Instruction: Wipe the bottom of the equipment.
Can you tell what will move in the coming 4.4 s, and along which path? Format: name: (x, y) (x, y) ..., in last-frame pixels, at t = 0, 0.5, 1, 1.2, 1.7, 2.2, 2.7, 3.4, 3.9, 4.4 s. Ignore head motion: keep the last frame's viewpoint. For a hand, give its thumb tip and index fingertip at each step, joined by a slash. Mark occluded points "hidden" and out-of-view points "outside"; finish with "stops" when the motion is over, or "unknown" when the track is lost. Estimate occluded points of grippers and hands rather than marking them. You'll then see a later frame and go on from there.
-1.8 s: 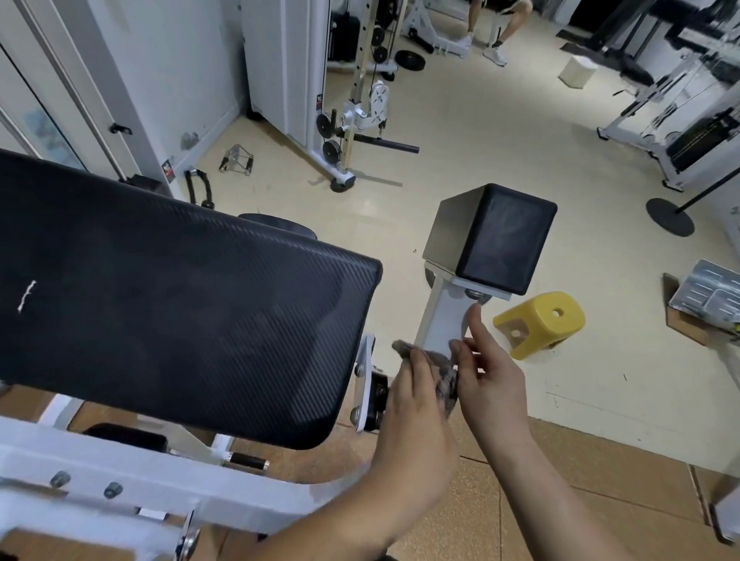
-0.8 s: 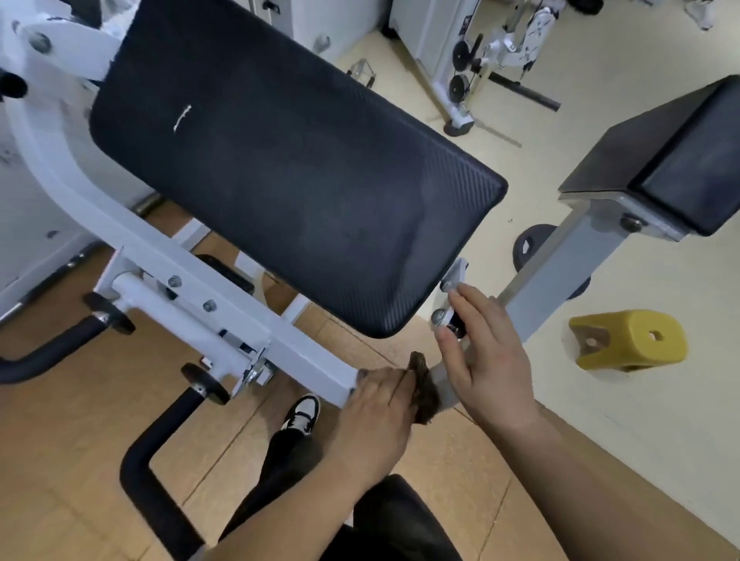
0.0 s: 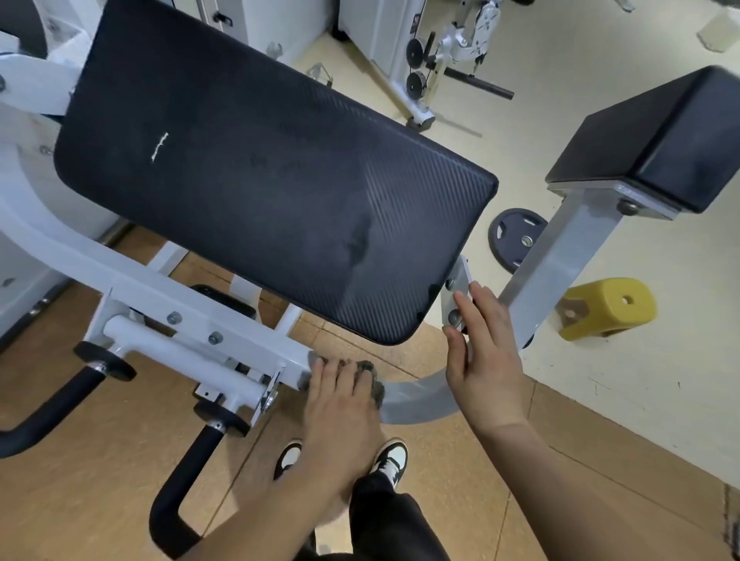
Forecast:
gray striped cleaning cloth: (353, 379) (345, 381) (320, 368) (398, 393) (378, 391) (371, 391) (338, 375) (260, 339) (239, 329) (225, 316)
left hand: (371, 403)/(368, 374) (356, 418)/(366, 375) (332, 390)/(334, 362) (418, 425)/(419, 380) (386, 432)/(402, 378) (365, 435)/(388, 384) (341, 410)/(359, 376) (270, 363)/(275, 327) (255, 374)/(254, 323) (241, 360)/(234, 311)
right hand: (455, 323)/(462, 292) (453, 325)/(463, 291) (454, 325)/(463, 292) (453, 326)/(462, 293) (451, 326)/(463, 291) (356, 298)/(358, 251) (339, 302)/(351, 252) (346, 305)/(355, 255) (280, 298)/(265, 256) (280, 292)/(267, 255)

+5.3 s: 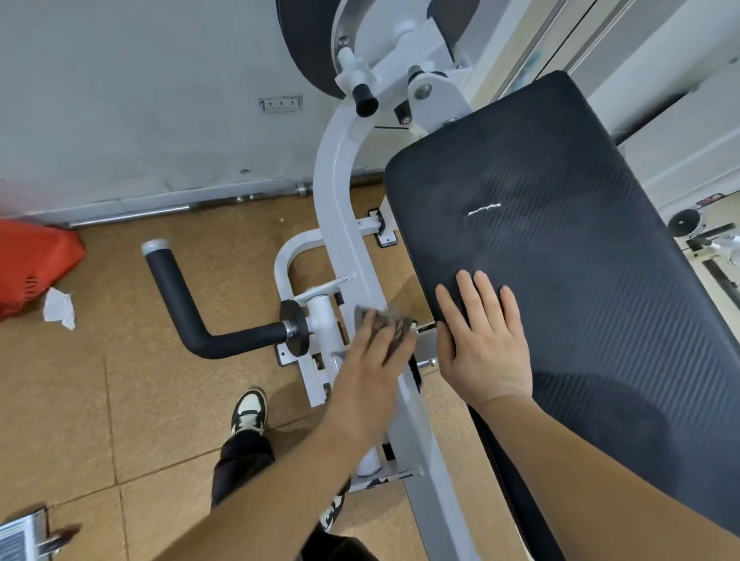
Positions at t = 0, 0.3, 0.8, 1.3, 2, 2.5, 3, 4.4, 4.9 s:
gray striped cleaning cloth: (390, 331) (375, 324) (384, 337) (383, 312) (377, 316) (367, 291) (367, 299) (385, 352) (408, 405)
left hand: (392, 381)/(414, 331) (384, 360)/(397, 312) (411, 367)/(407, 336) (396, 336)/(397, 314) (374, 347)/(372, 305) (389, 312)/(368, 287) (384, 324)/(379, 296) (375, 371)/(375, 360) (409, 433)/(401, 409)
right hand: (449, 321)/(451, 285) (448, 322)/(450, 284) (447, 323)/(451, 285) (447, 324)/(450, 285) (446, 321)/(450, 285) (448, 323)/(451, 285) (446, 324)/(450, 285) (449, 333)/(452, 298) (458, 363)/(469, 323)

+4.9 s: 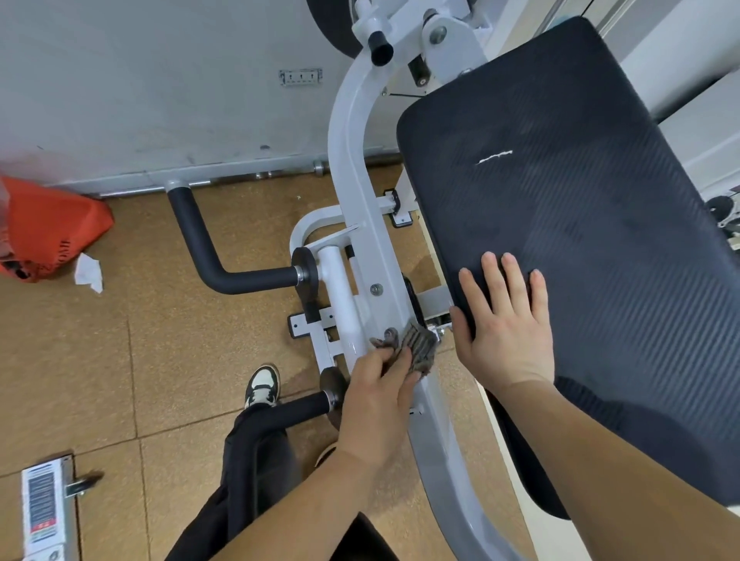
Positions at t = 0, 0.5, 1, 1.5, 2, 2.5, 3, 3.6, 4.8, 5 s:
gray striped cleaning cloth: (412, 346) (420, 381) (403, 357) (348, 301) (350, 307) (343, 331) (344, 323) (356, 344) (346, 298) (354, 326)
left hand: (411, 371)/(405, 351) (418, 410)/(418, 378) (386, 375)/(394, 356) (353, 345)/(352, 299) (369, 324)/(351, 291) (371, 360)/(371, 326) (376, 355)/(378, 331) (377, 387)/(389, 360) (356, 317)/(345, 276) (360, 349)/(369, 310)
right hand: (462, 304)/(475, 266) (462, 306)/(475, 268) (462, 297)/(476, 275) (444, 268)/(459, 255) stops

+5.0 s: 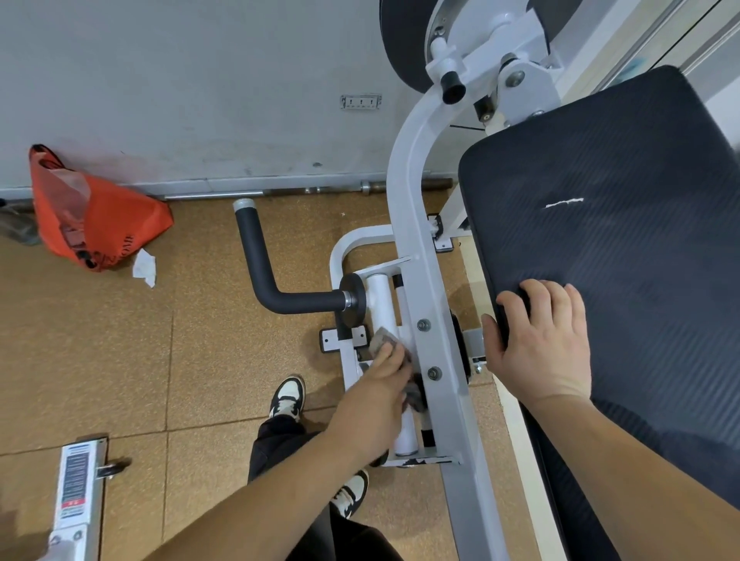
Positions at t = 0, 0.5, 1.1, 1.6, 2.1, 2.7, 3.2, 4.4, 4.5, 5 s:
gray striped cleaning cloth: (397, 361) (395, 356) (404, 302) (397, 323) (402, 345) (426, 450) (437, 452) (395, 516) (401, 498) (399, 469)
left hand: (400, 385)/(414, 346) (394, 356)/(394, 327) (413, 309)/(407, 276) (394, 351)/(398, 307) (392, 365)/(404, 327) (400, 460)/(408, 469) (409, 488)/(429, 476) (351, 483)/(379, 430) (339, 471)/(379, 431) (332, 462)/(375, 432)
right hand: (499, 314)/(516, 299) (498, 315)/(514, 299) (498, 315)/(514, 299) (499, 314)/(515, 298) (500, 314)/(516, 301) (497, 317)/(513, 302) (510, 432)/(514, 416) (419, 529)/(420, 528) (421, 509)/(429, 505) (397, 480)/(414, 469)

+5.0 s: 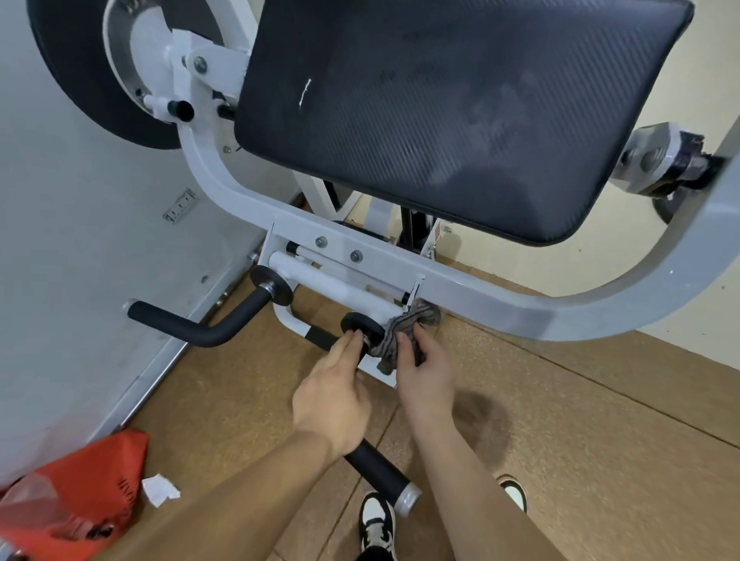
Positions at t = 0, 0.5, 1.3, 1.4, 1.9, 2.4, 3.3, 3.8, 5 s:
gray striped cleaning cloth: (404, 332) (403, 323) (403, 349) (410, 335) (394, 362) (292, 339) (224, 248) (242, 256) hidden
left hand: (352, 373)/(357, 324) (352, 369)/(357, 331) (360, 361)/(354, 331) (359, 360)/(352, 331) (354, 368)/(349, 330) (298, 354)/(289, 302) (214, 236)/(224, 219) (234, 259)/(251, 240) (256, 255)/(264, 217)
right hand: (406, 336)/(414, 323) (405, 322)/(420, 310) (403, 343)/(409, 341) (412, 330)/(420, 322) (396, 354)/(388, 361) (289, 312)/(292, 311) (266, 258)/(269, 282) (254, 257)/(274, 279) (253, 258)/(288, 277)

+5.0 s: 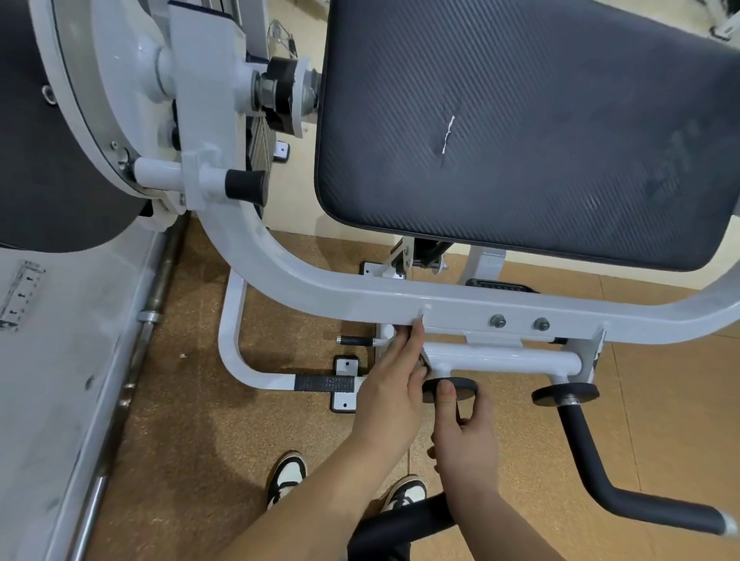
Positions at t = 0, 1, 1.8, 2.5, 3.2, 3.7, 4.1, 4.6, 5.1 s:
gray striped cleaning cloth: hidden (411, 409) (420, 281) (451, 289) (338, 286) (313, 284) (327, 280) (252, 268) (227, 226)
left hand: (420, 369)/(420, 318) (412, 407)/(420, 375) (419, 306)/(432, 265) (445, 337)/(464, 284) (310, 335)/(336, 272) (267, 343)/(316, 270) (314, 318)/(332, 279) (252, 295)/(199, 244) (245, 221)/(221, 207)
right hand: (447, 381)/(469, 377) (445, 381)/(466, 375) (490, 323)/(502, 306) (469, 225)/(474, 196) (458, 226)/(472, 194) (452, 234)/(473, 200) (347, 198)/(347, 151) (351, 203)/(352, 159) (352, 203)/(355, 160)

